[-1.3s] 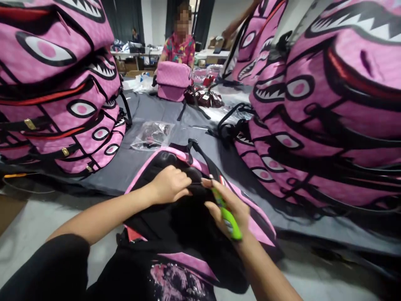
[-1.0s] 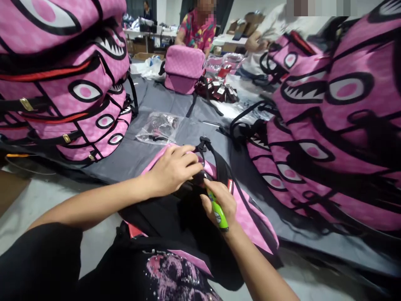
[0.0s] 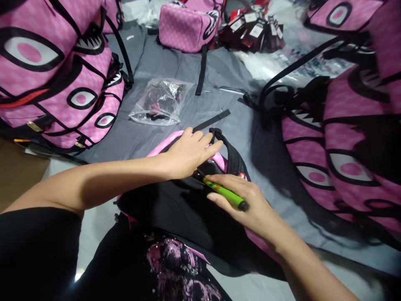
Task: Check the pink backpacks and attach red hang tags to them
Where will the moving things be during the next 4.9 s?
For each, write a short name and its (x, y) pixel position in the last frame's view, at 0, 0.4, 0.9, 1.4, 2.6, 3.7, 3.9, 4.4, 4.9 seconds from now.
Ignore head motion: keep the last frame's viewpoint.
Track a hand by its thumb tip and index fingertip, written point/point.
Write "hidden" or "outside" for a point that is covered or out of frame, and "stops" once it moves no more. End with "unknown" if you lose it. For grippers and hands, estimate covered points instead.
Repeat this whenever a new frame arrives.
pink shark backpack: (194, 205) (191, 201) (186, 196) (189, 192) (198, 207) (192, 219) (192, 210) (182, 200) (181, 200)
green pen-shaped tool: (226, 194) (214, 183) (211, 183) (211, 185) (213, 191) (178, 200) (160, 188) (159, 179) (156, 177)
left hand: (199, 161)/(220, 142) (198, 156)/(215, 141) (197, 157)/(215, 141) (197, 157)/(214, 142) (192, 160)/(211, 142) (139, 168)/(169, 140) (142, 161)/(169, 138) (140, 158)/(170, 138) (141, 157)/(169, 138)
right hand: (209, 192)/(204, 180) (202, 181)/(199, 175) (199, 179)/(196, 174) (195, 176)/(196, 174) (198, 179)/(199, 180) (164, 194)/(165, 190) (151, 188)/(151, 178) (151, 177)/(148, 170) (151, 176)/(146, 169)

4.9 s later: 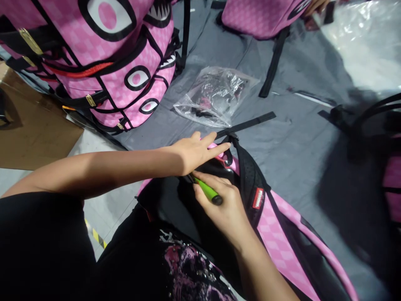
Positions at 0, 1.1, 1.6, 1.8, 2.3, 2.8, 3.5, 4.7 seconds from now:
pink shark backpack: (232, 226) (232, 223) (211, 204) (219, 186) (224, 186) (229, 201) (217, 203) (214, 210)
green pen-shaped tool: (207, 190) (209, 186) (338, 140) hidden hidden hidden hidden (213, 185)
clear plastic bag of small parts: (215, 96) (215, 96) (215, 96) (215, 96) (263, 112) (287, 113) (282, 115) (286, 110)
left hand: (187, 159)/(229, 145) (191, 157)/(228, 144) (187, 159)/(226, 142) (182, 157)/(224, 142) (186, 150)/(220, 142) (187, 154)/(219, 141) (184, 155)/(221, 140) (177, 180)/(182, 175)
right hand: (200, 186)/(194, 175) (199, 184)/(195, 173) (286, 131)/(271, 112) (229, 111)/(236, 88) (280, 135)/(276, 135) (281, 144)/(275, 134) (284, 138)/(274, 135) (216, 181)/(203, 179)

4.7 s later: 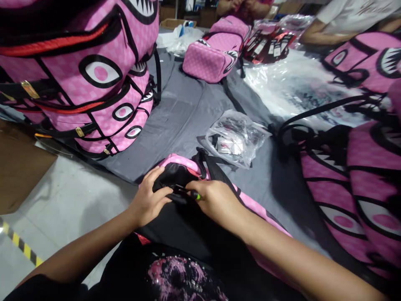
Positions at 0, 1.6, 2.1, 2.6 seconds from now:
pink shark backpack: (200, 217) (284, 279) hidden outside
green pen-shaped tool: (196, 196) hidden hidden (272, 44)
left hand: (166, 196)/(171, 190) (204, 248)/(212, 211) unknown

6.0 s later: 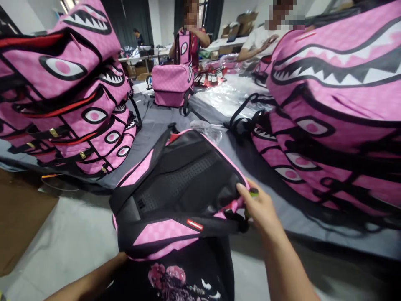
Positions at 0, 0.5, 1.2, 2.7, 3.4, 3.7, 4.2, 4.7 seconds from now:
pink shark backpack: (182, 192) (179, 179) (182, 178) (175, 167) (175, 166) (175, 165) (175, 163) (193, 182)
green pen-shaped tool: (253, 191) (219, 133) (221, 207) (226, 180) (226, 180) (226, 178) (227, 178) (223, 179)
right hand: (238, 184)/(236, 179) (208, 137)/(207, 134) (227, 201)/(206, 187) (212, 173)/(212, 178) (212, 172)/(212, 178) (213, 172)/(213, 177) (215, 172)/(215, 172) unknown

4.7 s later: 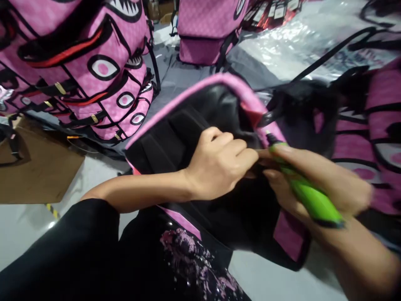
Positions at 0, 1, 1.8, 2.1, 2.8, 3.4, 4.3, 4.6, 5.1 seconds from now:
pink shark backpack: (216, 167) (218, 183) (216, 178) (214, 177) (215, 177) (214, 176) (218, 183) stops
green pen-shaped tool: (257, 167) (243, 168) (237, 158) (232, 157) (236, 159) (237, 159) (227, 165) (227, 168) (228, 160)
left hand: (246, 165)/(233, 164) (213, 149)/(240, 120) (217, 143)/(234, 123) (217, 142)/(234, 123) (216, 143)/(236, 123) (216, 142)/(234, 123) (192, 140)/(223, 119) (189, 148)/(222, 119) (188, 138)/(216, 113)

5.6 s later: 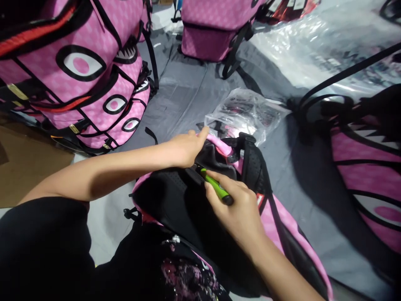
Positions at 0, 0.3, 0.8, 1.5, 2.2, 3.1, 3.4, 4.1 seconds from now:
pink shark backpack: (222, 222) (215, 215) (215, 211) (213, 212) (205, 217) (199, 198) (202, 204) (190, 215)
green pen-shaped tool: (216, 187) (210, 182) (208, 180) (210, 183) (220, 203) (257, 138) (262, 129) (205, 173)
left hand: (190, 156)/(207, 127) (189, 154)/(206, 128) (190, 155)/(206, 129) (190, 156)/(206, 128) (177, 163)/(192, 132) (173, 157)/(184, 130) (172, 158)/(183, 130) (161, 179)/(159, 142)
right hand: (207, 181)/(202, 171) (202, 178)/(201, 168) (202, 178)/(199, 168) (201, 179)/(198, 168) (222, 197)/(212, 183) (244, 132)/(245, 128) (257, 129)/(256, 129) (200, 172)/(191, 174)

